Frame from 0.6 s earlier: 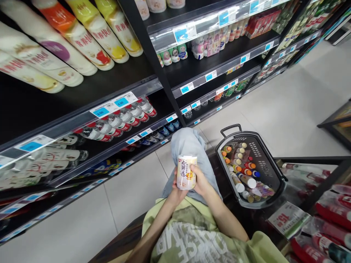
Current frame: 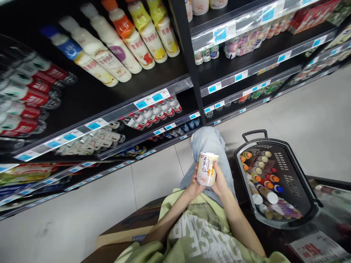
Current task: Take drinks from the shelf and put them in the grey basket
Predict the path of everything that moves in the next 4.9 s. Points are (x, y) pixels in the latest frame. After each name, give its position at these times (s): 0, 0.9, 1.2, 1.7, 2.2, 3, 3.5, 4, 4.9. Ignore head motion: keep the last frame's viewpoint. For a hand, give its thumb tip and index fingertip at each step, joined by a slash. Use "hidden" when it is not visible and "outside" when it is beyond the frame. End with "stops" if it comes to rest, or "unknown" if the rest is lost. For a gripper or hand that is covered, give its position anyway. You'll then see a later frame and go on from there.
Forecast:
white and yellow milk tea cup: (207, 169) (244, 190) (288, 186) (287, 196) (296, 196) (278, 189) hidden hidden hidden
left hand: (194, 181)/(200, 170) (228, 193)/(238, 180) (229, 159)/(233, 158) (227, 156)/(230, 158) (227, 157)/(230, 158) (227, 156)/(234, 157) (219, 156)/(224, 157) (212, 162)/(216, 164) (193, 175)/(198, 176)
right hand: (214, 161)/(201, 161) (243, 208)/(247, 182) (283, 193)/(293, 185) (283, 201)/(294, 198) (291, 197)/(306, 199) (278, 191)/(287, 193) unknown

